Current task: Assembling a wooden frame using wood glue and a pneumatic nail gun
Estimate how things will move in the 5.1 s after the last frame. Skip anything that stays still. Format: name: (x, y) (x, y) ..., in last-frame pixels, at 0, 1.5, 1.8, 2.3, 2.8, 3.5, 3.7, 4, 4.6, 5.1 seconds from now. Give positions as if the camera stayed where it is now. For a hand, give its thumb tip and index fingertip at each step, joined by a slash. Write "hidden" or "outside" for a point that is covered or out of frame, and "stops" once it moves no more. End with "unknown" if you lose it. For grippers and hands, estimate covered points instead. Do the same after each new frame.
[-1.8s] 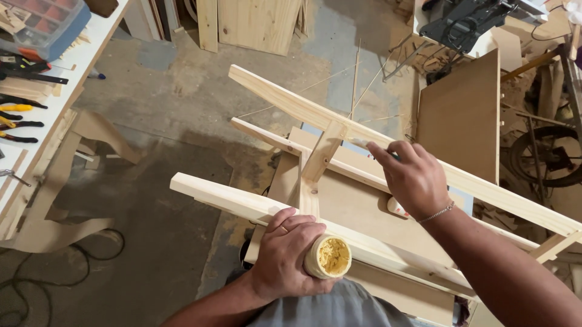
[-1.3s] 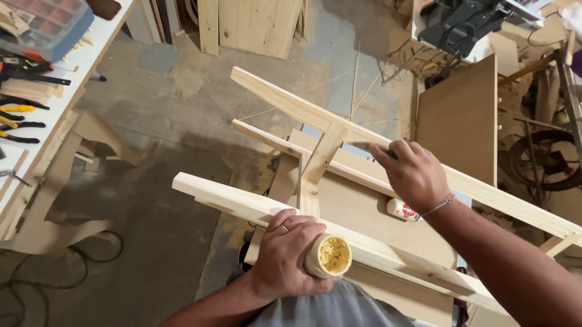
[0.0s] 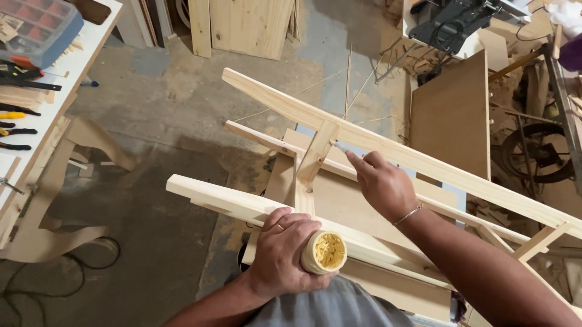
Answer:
small open jar of yellow wood filler: (325, 253) (325, 253) (326, 254) (327, 256) (326, 256) (326, 254) (326, 254) (326, 254) (329, 249) (347, 239)
utility knife with teal handle: (353, 155) (360, 155) (359, 159) (349, 165) (353, 170) (357, 151) (359, 144) (363, 136) (394, 192) (398, 248)
long pine frame with cross braces: (378, 247) (376, 246) (374, 249) (375, 251) (373, 247) (374, 245) (375, 247) (376, 248) (383, 249) (401, 256)
left hand: (337, 268)/(319, 226) (336, 271)/(319, 228) (336, 269)/(319, 230) (338, 271)/(320, 231) (336, 270)/(320, 230) (337, 271)/(320, 228) (338, 273)/(320, 228) (336, 272)/(320, 229) (341, 266)/(320, 228) (340, 251)/(343, 216)
right hand: (359, 169)/(349, 153) (374, 167)/(361, 151) (362, 167)/(358, 155) (349, 155)/(347, 171) (352, 161)/(353, 178) (366, 153)/(367, 157) (368, 147)/(370, 152) (374, 137)/(378, 147) (399, 200)/(389, 191) (409, 264)/(402, 242)

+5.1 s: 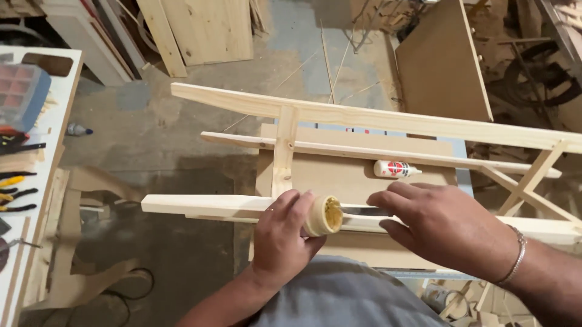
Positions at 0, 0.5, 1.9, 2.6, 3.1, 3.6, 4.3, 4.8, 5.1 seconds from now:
small open jar of yellow wood filler: (324, 215) (313, 223) (303, 214) (302, 217) (299, 218) stops
utility knife with teal handle: (371, 212) (347, 213) (318, 111) (315, 108) (311, 107) (310, 107) (314, 107) (300, 114) (300, 113)
long pine frame with cross braces: (377, 218) (371, 220) (353, 211) (343, 214) (340, 215) (342, 217) (335, 218) stops
left hand: (323, 228)/(311, 194) (334, 241)/(304, 199) (322, 226)/(290, 195) (321, 230)/(287, 197) (318, 228)/(286, 198) (318, 230)/(285, 199) (312, 227)/(282, 202) stops
right hand: (384, 224)/(373, 205) (371, 224)/(345, 203) (335, 120)/(318, 108) (331, 108)/(312, 109) (325, 107)/(305, 107) (327, 109)/(305, 107) (333, 105)/(315, 107) (309, 109)/(286, 112) (311, 112)/(295, 115)

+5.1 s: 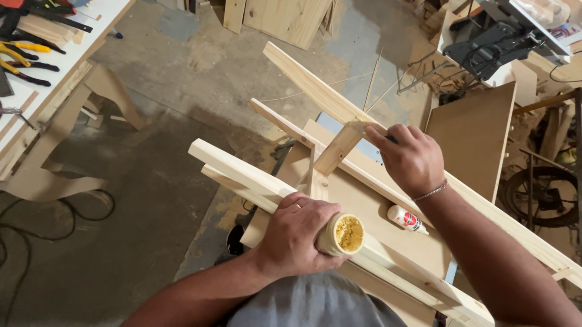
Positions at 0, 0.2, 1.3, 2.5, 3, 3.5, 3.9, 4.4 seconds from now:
utility knife with teal handle: (373, 133) (371, 134) (374, 126) (367, 118) (373, 112) (385, 103) (388, 123) (385, 125)
right hand: (383, 137)/(368, 133) (378, 139)/(364, 133) (385, 131)/(370, 124) (376, 108)/(379, 114) (379, 103)/(390, 108) (393, 95)/(401, 101) (398, 116)/(404, 120) (394, 116)/(406, 124)

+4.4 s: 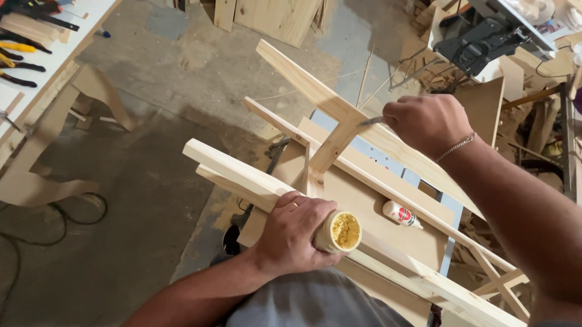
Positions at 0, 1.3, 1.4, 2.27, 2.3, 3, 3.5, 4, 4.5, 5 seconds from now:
small open jar of yellow wood filler: (339, 233) (342, 232) (343, 232) (343, 232) (343, 232) (343, 231) (341, 232) (340, 232) (339, 234) (270, 253)
utility knife with teal handle: (376, 121) (379, 126) (379, 126) (371, 127) (371, 125) (379, 130) (379, 119) (375, 115) (386, 124) (436, 198)
left hand: (347, 246)/(335, 208) (353, 249)/(338, 207) (354, 249)/(338, 206) (353, 248)/(339, 207) (353, 248)/(339, 207) (354, 249)/(338, 207) (352, 250)/(337, 207) (352, 250)/(335, 206) (351, 251)/(336, 210) (290, 276)/(270, 225)
right hand: (385, 112)/(398, 120) (388, 119)/(398, 128) (391, 118)/(401, 129) (382, 117)/(393, 129) (381, 116)/(392, 128) (386, 124)/(390, 132) (387, 116)/(399, 121) (384, 109)/(394, 118) (391, 121)/(401, 124) (434, 200)/(440, 205)

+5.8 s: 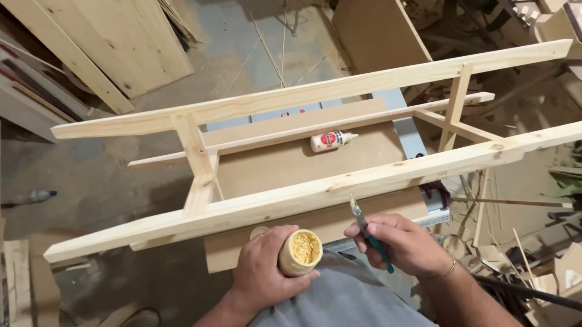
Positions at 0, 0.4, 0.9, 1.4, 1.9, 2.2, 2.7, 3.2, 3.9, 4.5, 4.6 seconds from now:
small open jar of yellow wood filler: (301, 253) (368, 241) (369, 239) (333, 233) (306, 226) (299, 231) (327, 231) (350, 227) (289, 238) (273, 229) (271, 230)
utility knife with teal handle: (371, 236) (404, 232) (426, 231) (366, 220) (347, 219) (441, 150) (490, 70) (491, 75) (315, 129) (220, 142) (219, 142)
left hand: (317, 274)/(296, 230) (382, 259)/(359, 220) (386, 248)/(355, 221) (336, 238)/(317, 215) (323, 236)/(298, 205) (322, 241)/(286, 210) (351, 239)/(313, 210) (374, 230)/(333, 206) (297, 238)/(269, 221) (284, 236)/(254, 214) (282, 236)/(254, 215)
right hand: (368, 225)/(348, 234) (409, 238)/(394, 233) (433, 235)/(426, 230) (376, 216)/(377, 215) (359, 220)/(356, 219) (444, 160)/(428, 150) (504, 77)/(490, 69) (497, 82)/(486, 73) (326, 130)/(311, 128) (237, 146)/(219, 143) (238, 145)/(218, 142)

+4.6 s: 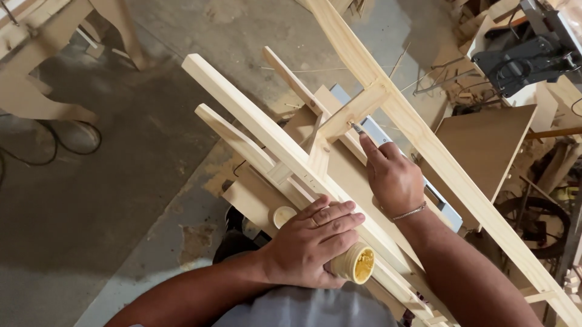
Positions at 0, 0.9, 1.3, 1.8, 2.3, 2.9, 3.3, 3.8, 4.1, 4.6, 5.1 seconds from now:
utility knife with teal handle: (363, 135) (361, 136) (361, 131) (360, 137) (359, 141) (361, 134) (370, 126) (368, 131) (371, 129) (345, 149) (404, 214)
right hand: (370, 155)/(364, 137) (373, 162)/(364, 138) (371, 152)/(362, 132) (370, 158)/(364, 140) (367, 150)/(360, 153) (373, 152)/(364, 137) (382, 141)/(369, 127) (377, 150)/(368, 133) (382, 149)/(369, 131) (359, 154)/(347, 146) (420, 218)/(400, 207)

